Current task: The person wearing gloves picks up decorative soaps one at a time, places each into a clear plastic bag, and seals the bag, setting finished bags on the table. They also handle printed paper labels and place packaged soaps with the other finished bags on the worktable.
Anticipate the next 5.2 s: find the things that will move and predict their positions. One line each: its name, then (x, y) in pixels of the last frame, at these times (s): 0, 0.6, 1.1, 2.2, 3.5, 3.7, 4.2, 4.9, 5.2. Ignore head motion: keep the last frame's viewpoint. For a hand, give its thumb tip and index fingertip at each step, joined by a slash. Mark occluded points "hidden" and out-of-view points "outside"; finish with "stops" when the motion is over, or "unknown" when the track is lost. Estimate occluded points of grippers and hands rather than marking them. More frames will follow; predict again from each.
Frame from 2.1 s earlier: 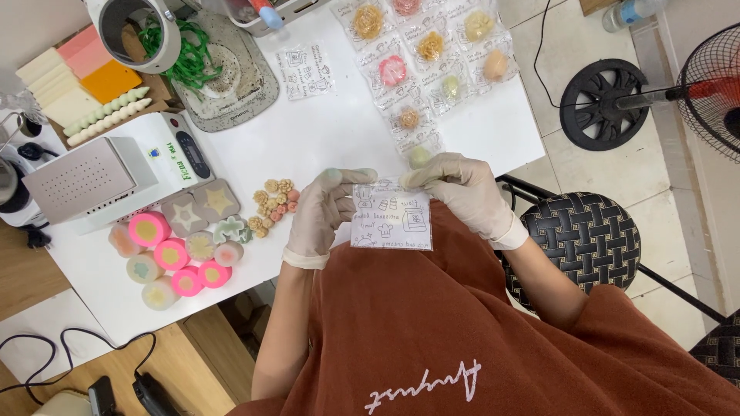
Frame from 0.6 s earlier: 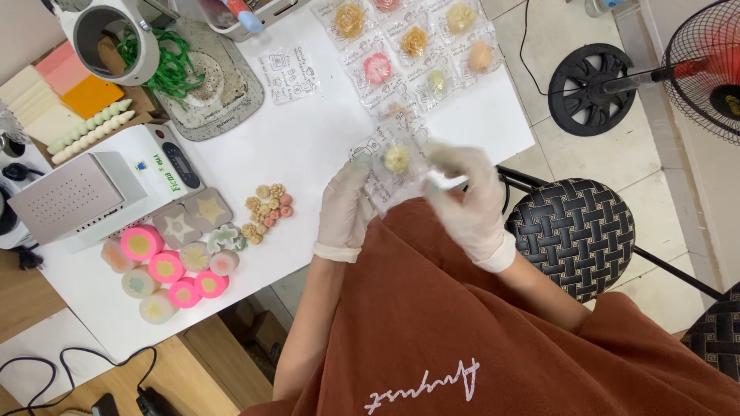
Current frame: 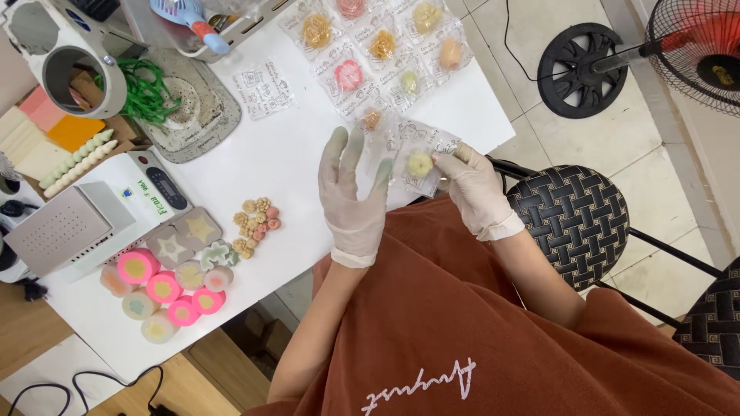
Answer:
printed plastic bag with pale yellow flower soap: (421, 162) (426, 168) (426, 179) (457, 145) (447, 115) (447, 114) (433, 121) (438, 112) (440, 109)
clear plastic bag with printed doodles: (262, 90) (262, 90) (262, 90) (262, 90) (262, 90) (262, 90) (262, 90) (268, 70) (285, 71)
left hand: (387, 166)/(352, 133) (409, 155)/(396, 130) (415, 177)/(399, 135) (446, 138)/(439, 152) (445, 136)/(448, 110) (446, 135)/(450, 107) (449, 147)/(441, 125) (322, 249)/(311, 233) (304, 262)/(294, 247)
right hand: (438, 156)/(432, 148) (452, 165)/(444, 142) (450, 158)/(441, 127) (478, 119)/(474, 118) (467, 89)/(473, 82) (478, 89)/(480, 86) (486, 74)/(484, 74) (279, 103)/(241, 79) (269, 92)/(273, 78)

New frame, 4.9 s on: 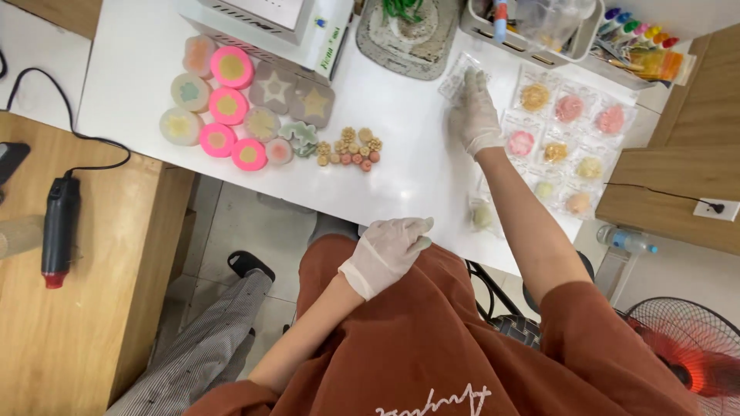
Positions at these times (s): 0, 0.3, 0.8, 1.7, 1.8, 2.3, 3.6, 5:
clear plastic bag with printed doodles: (464, 79) (462, 90) (455, 125) (439, 208) (444, 215) (428, 185) (418, 209) (411, 185)
left hand: (426, 240)/(431, 221) (401, 233)/(404, 214) (428, 229)/(430, 220) (434, 201)/(431, 197) (433, 204)/(431, 198) (433, 206)/(430, 201) (439, 219)/(424, 178) (400, 188)/(407, 138)
right hand: (462, 109)/(468, 67) (458, 92)/(466, 88) (446, 148)/(450, 125) (463, 205)/(457, 198) (468, 208)/(462, 200) (450, 205)/(464, 182) (461, 225)/(461, 205) (428, 193)/(433, 184)

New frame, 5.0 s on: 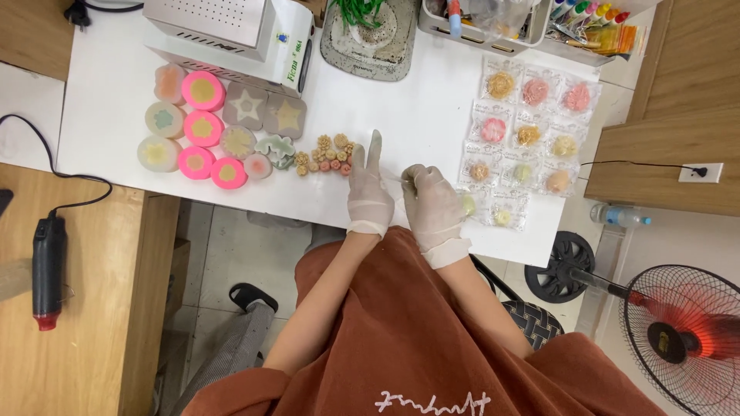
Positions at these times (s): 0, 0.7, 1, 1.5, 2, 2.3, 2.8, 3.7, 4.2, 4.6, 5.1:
clear plastic bag with printed doodles: (390, 181) (382, 184) (367, 176) (354, 183) (331, 192) (313, 194) (313, 184) (425, 164) (451, 164) (458, 181) (456, 192)
small beige flower soap: (349, 147) (349, 147) (349, 147) (349, 147) (349, 147) (357, 149) (367, 139) (433, 171) (438, 179) (441, 186) (446, 194)
left hand: (379, 185)/(377, 136) (379, 176)/(337, 120) (398, 225)/(382, 158) (373, 209)/(353, 188) (348, 211)/(315, 186) (332, 210)/(299, 183) (326, 200)/(299, 170) (425, 179)/(434, 150) (470, 164)/(505, 157) (472, 228)/(490, 157) (417, 160)/(427, 160)
right hand: (404, 184)/(407, 175) (399, 165)/(401, 160) (389, 163)/(393, 158) (369, 163)/(375, 162) (363, 143)/(366, 147) (354, 148)/(362, 135) (368, 148)/(365, 126) (440, 181)/(452, 171) (461, 186)/(445, 201) (460, 198)/(463, 174) (481, 215)/(484, 189)

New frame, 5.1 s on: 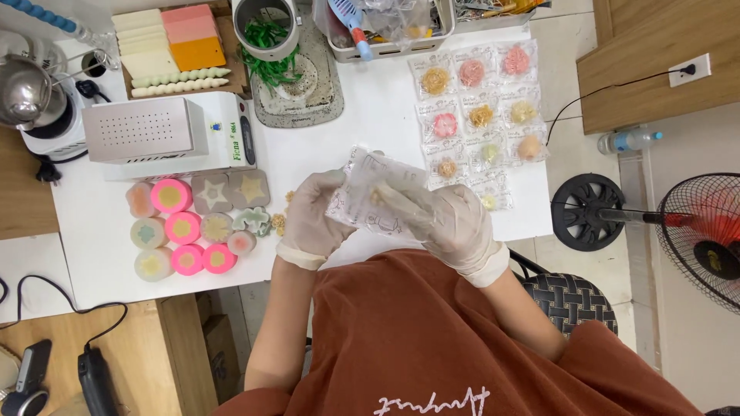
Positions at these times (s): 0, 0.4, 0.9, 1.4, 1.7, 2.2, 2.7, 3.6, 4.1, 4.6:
clear plastic bag with printed doodles: (376, 194) (388, 189) (383, 204) (431, 173) (465, 180) (481, 203) (467, 183) (424, 184) (428, 183) (443, 183)
left hand: (332, 179)/(345, 173) (365, 175)/(379, 173) (364, 175)/(381, 161) (396, 182)/(400, 147) (437, 161)/(421, 126) (443, 177)/(448, 145) (442, 170)/(440, 161) (412, 169)/(412, 171) (415, 174)/(420, 160) (424, 207)/(441, 164)
right hand: (407, 206)/(387, 185) (400, 233)/(373, 190) (436, 198)/(452, 142) (452, 158)/(448, 147) (487, 151)/(484, 110) (520, 165)/(503, 162) (491, 159)/(484, 121) (445, 174)/(444, 175) (448, 179)/(443, 171) (466, 169)/(453, 164)

